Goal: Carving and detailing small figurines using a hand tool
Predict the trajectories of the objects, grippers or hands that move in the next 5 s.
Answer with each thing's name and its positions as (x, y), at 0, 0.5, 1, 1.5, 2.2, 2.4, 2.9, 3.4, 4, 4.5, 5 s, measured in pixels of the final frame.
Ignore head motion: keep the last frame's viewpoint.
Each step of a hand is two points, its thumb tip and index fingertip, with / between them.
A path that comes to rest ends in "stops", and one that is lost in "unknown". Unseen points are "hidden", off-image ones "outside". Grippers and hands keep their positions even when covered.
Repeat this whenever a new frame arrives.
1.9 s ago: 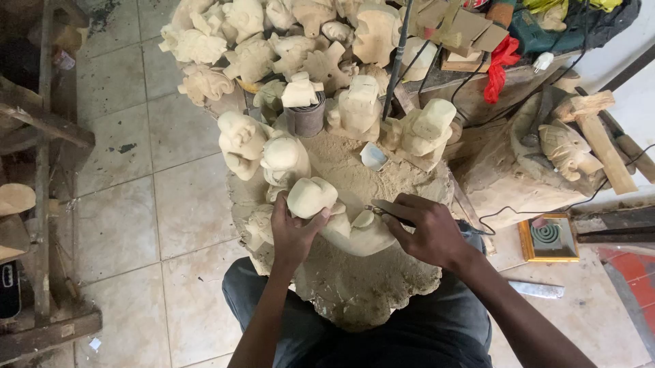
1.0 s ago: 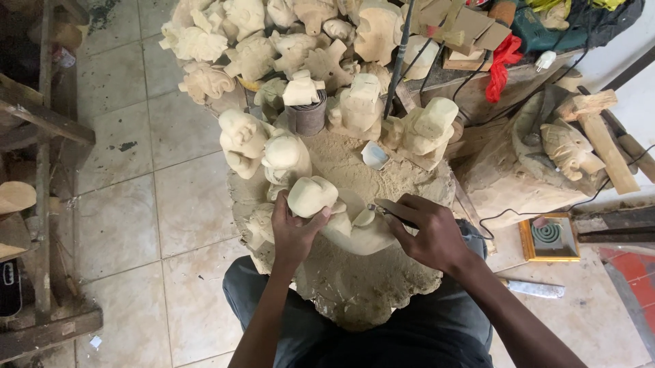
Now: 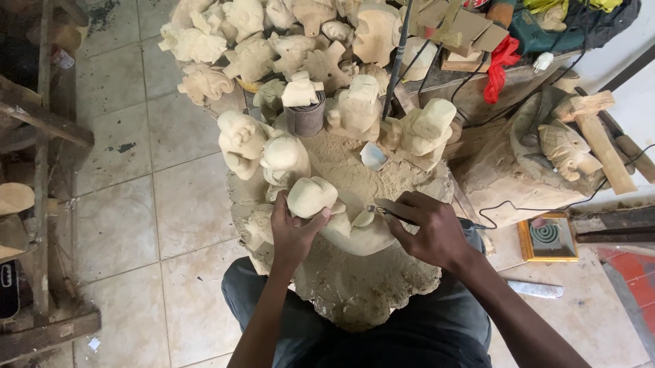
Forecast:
corded rotary carving tool: (409, 216) (409, 215) (410, 218) (411, 234) (417, 243) (417, 242) (414, 241) (409, 233) (406, 228) (407, 225) (407, 233)
right hand: (386, 216)/(386, 216) (388, 214)/(389, 216) (388, 217)/(387, 218) (384, 231)/(381, 228) (387, 232)/(379, 216) (388, 227)/(383, 214) (386, 230)/(384, 224) (382, 218)/(379, 214) (383, 220)/(381, 217) stops

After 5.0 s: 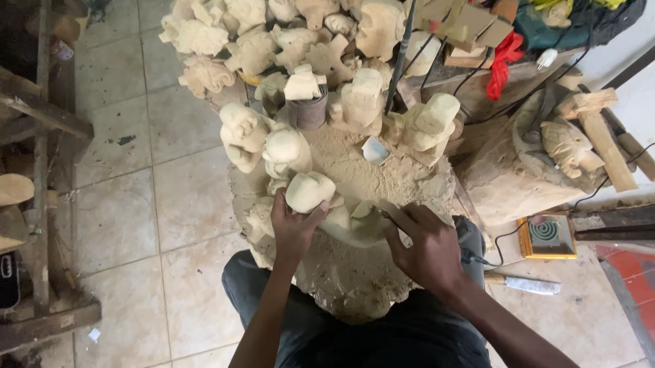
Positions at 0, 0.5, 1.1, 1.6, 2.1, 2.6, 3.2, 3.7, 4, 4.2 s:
pale wooden figurine with blocky head: (337, 210) (337, 209) (342, 211) (342, 211) (342, 211) (343, 212) (341, 211) (349, 199) (344, 207) (339, 205)
corded rotary carving tool: (411, 228) (410, 232) (412, 228) (417, 223) (418, 227) (420, 224) (419, 234) (419, 229) (408, 240) (399, 245)
left hand: (327, 200)/(304, 193) (328, 203)/(304, 190) (334, 206)/(310, 191) (333, 204)/(308, 193) (333, 204)/(308, 194) (330, 205)/(305, 194) (329, 202)/(306, 194) (337, 203)/(320, 177) stops
right hand: (388, 219)/(385, 216) (384, 222)/(382, 219) (386, 221)/(384, 213) (392, 220)/(386, 210) (392, 228)/(385, 221) (393, 224)/(391, 220) (389, 234)/(385, 225) (396, 218)/(386, 203) (384, 233)/(375, 222) (374, 239)/(364, 236)

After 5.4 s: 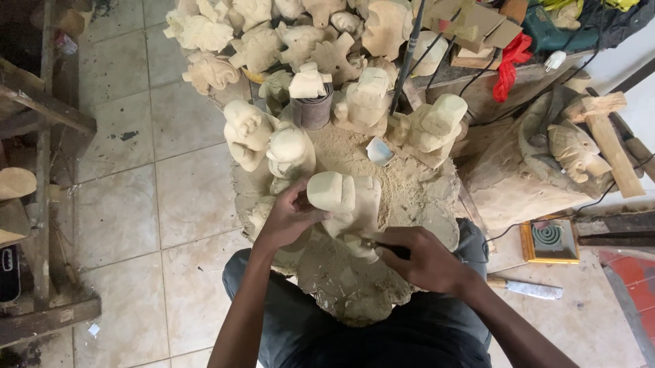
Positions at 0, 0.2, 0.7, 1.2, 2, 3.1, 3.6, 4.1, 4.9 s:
corded rotary carving tool: (403, 250) (404, 252) (403, 246) (402, 249) (407, 236) (396, 250) stops
right hand: (375, 251)/(365, 236) (379, 252)/(367, 236) (378, 251)/(369, 236) (375, 253)/(364, 236) (386, 236)/(377, 219) (369, 245)/(352, 239) (373, 247)/(357, 235) (374, 251)/(358, 233) (377, 253)/(360, 238)

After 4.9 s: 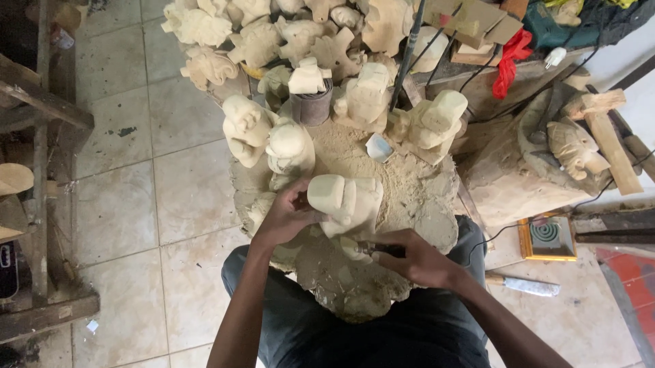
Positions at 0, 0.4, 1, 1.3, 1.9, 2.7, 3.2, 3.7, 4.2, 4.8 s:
pale wooden figurine with blocky head: (345, 209) (349, 210) (351, 212) (351, 213) (341, 206) (331, 200) (330, 199) (330, 198) (331, 199) (342, 198)
corded rotary carving tool: (396, 249) (395, 245) (397, 244) (397, 248) (398, 247) (397, 240) (393, 238) (394, 237) (394, 234) (415, 222)
left hand: (332, 215)/(328, 186) (335, 216)/(332, 187) (335, 216)/(333, 184) (335, 218)/(333, 186) (327, 215)/(320, 181) (319, 207)/(297, 176) (319, 209)/(298, 177) (319, 208)/(298, 176) (317, 208)/(296, 175) (338, 207)/(310, 171)
right hand: (377, 250)/(359, 235) (372, 251)/(356, 238) (376, 247)/(357, 234) (375, 248)/(356, 237) (378, 247)/(362, 223) (374, 237)/(359, 211) (375, 237)/(359, 214) (377, 240)/(359, 217) (373, 233)/(356, 209) (400, 224)/(387, 198)

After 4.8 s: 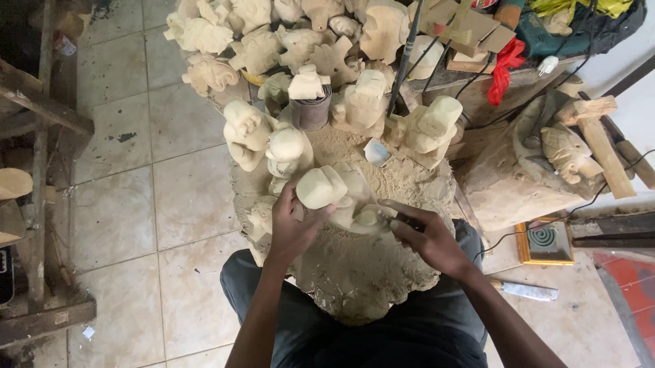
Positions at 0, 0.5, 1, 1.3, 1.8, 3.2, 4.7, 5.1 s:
left hand: (336, 208)/(309, 174) (351, 206)/(312, 189) (349, 205)/(311, 190) (345, 201)/(307, 187) (344, 201)/(306, 186) (342, 206)/(307, 185) stops
right hand: (397, 225)/(385, 200) (404, 220)/(402, 200) (395, 206)/(395, 184) (393, 207)/(388, 194) (389, 210)/(387, 190) (390, 209)/(389, 193) (393, 213)/(387, 205) (396, 216)/(390, 199)

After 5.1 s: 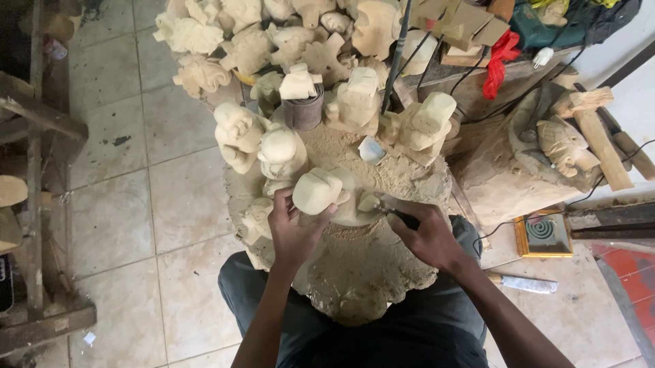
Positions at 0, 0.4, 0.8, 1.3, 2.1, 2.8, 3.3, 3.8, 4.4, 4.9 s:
corded rotary carving tool: (407, 220) (418, 214) (407, 220) (408, 218) (395, 220) (386, 219) (384, 217) stops
right hand: (390, 218)/(384, 200) (392, 211)/(388, 194) (386, 217)/(382, 196) (392, 215)/(387, 194) (381, 212)/(383, 185) (372, 213)/(377, 183) (370, 211)/(376, 183) (371, 209)/(379, 177) (373, 205)/(382, 174) (371, 207)/(377, 177)

